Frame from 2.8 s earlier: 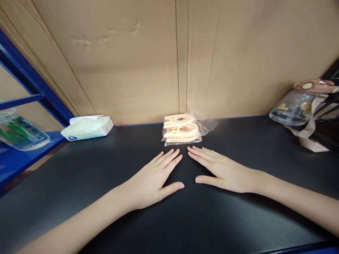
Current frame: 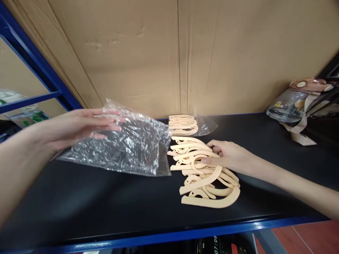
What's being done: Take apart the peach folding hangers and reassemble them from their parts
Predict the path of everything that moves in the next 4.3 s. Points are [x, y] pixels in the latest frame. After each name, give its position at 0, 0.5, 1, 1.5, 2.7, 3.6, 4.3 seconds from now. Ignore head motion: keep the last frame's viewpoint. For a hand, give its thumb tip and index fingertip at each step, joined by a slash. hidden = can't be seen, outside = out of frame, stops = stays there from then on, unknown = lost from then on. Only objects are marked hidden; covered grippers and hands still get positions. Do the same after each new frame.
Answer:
clear plastic bag: [124, 143] [227, 105] [253, 120] [255, 118] [255, 118] [255, 118] hidden
clear plastic bag: [191, 126] [191, 126] [188, 126] [184, 127] hidden [256, 114] [254, 114]
bunch of peach folding hangers: [204, 171] [212, 189] stops
bunch of peach folding hangers: [183, 125] [183, 125] [182, 126] [180, 126] [196, 156] [194, 160] [194, 160]
peach folding hanger: hidden hidden hidden hidden hidden [176, 162] [176, 143]
left hand: [116, 122]/[122, 114] [182, 109]/[181, 117] unknown
right hand: [202, 159]/[205, 152] [245, 110]/[249, 104] [266, 113]/[274, 104] [206, 118]/[204, 123] [200, 143]/[203, 138] [268, 111]/[279, 100] [171, 124]/[169, 120]

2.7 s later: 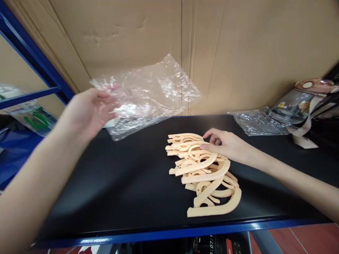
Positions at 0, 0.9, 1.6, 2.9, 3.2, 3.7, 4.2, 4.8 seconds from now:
peach folding hanger: hidden [176, 163] [177, 144] [188, 98] [176, 106] [176, 113] [172, 116] [186, 101]
right hand: [201, 144]/[204, 139] [271, 113]/[283, 102] [172, 125]/[170, 121] [205, 91]/[208, 88] [191, 108]/[193, 106] [193, 113]/[189, 114] [199, 117]/[202, 116] [183, 100]/[185, 104]

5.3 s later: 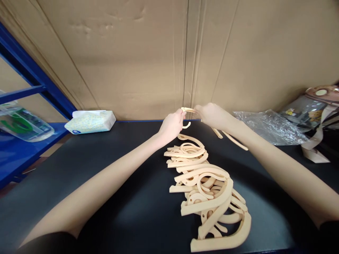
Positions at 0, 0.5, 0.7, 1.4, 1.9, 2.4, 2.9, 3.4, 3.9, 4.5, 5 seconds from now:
peach folding hanger: [207, 121] [213, 119] [206, 98] [191, 118] hidden hidden hidden hidden hidden hidden hidden
peach folding hanger: hidden hidden hidden [188, 145] [188, 145] [188, 144] [196, 139] [215, 125] [253, 106] [186, 110] [182, 123]
peach hanger hook: [185, 121] [190, 128] stops
curved peach hanger arm: hidden hidden hidden hidden [217, 119] [213, 126] [214, 127] stops
left hand: [185, 113]/[185, 120] [194, 120]/[186, 123] [189, 103]/[194, 119] [181, 115]/[184, 123] [163, 122]/[161, 119] [177, 135]/[178, 138] [185, 119]/[185, 120] [184, 104]/[185, 112] [169, 111]/[171, 116] [168, 105]/[176, 121] [182, 112]/[187, 120]
right hand: [202, 116]/[197, 118] [211, 98]/[208, 101] [221, 89]/[223, 85] [193, 115]/[191, 122] [221, 120]/[218, 119] [222, 132]/[214, 129] [196, 121]/[193, 119] [200, 104]/[196, 106] [209, 98]/[207, 102] [214, 104]/[220, 106] [199, 123]/[198, 119]

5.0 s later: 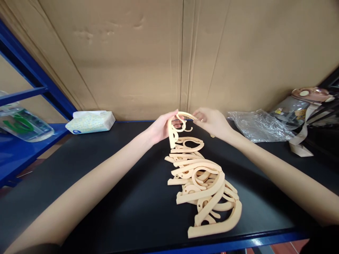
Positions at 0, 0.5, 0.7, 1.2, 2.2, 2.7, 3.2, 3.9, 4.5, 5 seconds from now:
peach folding hanger: [179, 121] [178, 126] [168, 128] [173, 124] [197, 115] [216, 121] [211, 118] [188, 119] hidden hidden
peach hanger hook: hidden hidden hidden hidden hidden [185, 118] [182, 128] stops
curved peach hanger arm: hidden hidden [199, 126] [213, 126] stops
curved peach hanger arm: hidden hidden hidden hidden hidden hidden hidden hidden [218, 115] [217, 125]
left hand: [179, 112]/[183, 119] [182, 114]/[182, 126] [185, 116]/[180, 127] [176, 105]/[174, 118] [184, 112]/[187, 121] [185, 118]/[184, 121] [187, 111]/[188, 123] [186, 119]/[188, 125] [156, 122]/[151, 125] [181, 140]/[180, 137]
right hand: [195, 122]/[194, 118] [188, 122]/[189, 129] [193, 117]/[192, 125] [207, 120]/[213, 122] [202, 110]/[196, 109] [206, 120]/[203, 120] [220, 99]/[220, 98] [195, 121]/[193, 127] [217, 116]/[214, 116] [220, 128]/[215, 129]

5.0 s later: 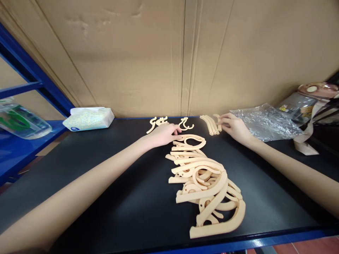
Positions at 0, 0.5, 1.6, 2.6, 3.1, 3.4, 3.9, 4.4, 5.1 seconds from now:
peach folding hanger: [190, 142] [189, 136] [223, 127] [181, 122] [171, 128] [176, 126] [194, 107] [214, 119] [206, 109]
curved peach hanger arm: hidden hidden hidden hidden [218, 115] [219, 124] [219, 127] stops
left hand: [182, 138]/[181, 134] [181, 125]/[179, 125] [168, 114]/[164, 117] [189, 119]/[192, 123] [182, 106]/[180, 121] [183, 112]/[180, 121] [183, 106]/[185, 112] [188, 117]/[188, 123] [197, 115]/[202, 125]
right hand: [222, 125]/[217, 127] [209, 123]/[205, 120] [205, 103]/[207, 107] [195, 118]/[194, 121] [221, 117]/[222, 117] [215, 117]/[217, 120] [197, 107]/[197, 110] [202, 108]/[205, 117] [218, 92]/[214, 93]

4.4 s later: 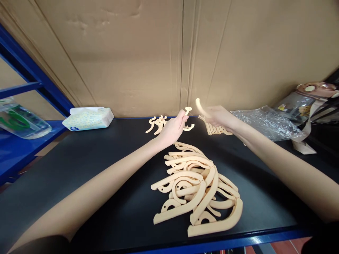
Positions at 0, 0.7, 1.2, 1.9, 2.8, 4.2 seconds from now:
peach folding hanger: [212, 119] [204, 109] [188, 119] hidden hidden hidden
peach hanger hook: [187, 116] hidden hidden [184, 127] stops
curved peach hanger arm: hidden hidden hidden [207, 103] [217, 124] hidden
left hand: [187, 117]/[187, 123] [195, 115]/[201, 125] [183, 118]/[185, 124] [157, 116]/[158, 121] [207, 135]/[203, 132] [175, 107]/[182, 121]
right hand: [201, 108]/[204, 117] [216, 92]/[212, 93] [193, 121]/[194, 125] [203, 108]/[203, 108] [219, 125]/[215, 125] [190, 138]/[193, 137]

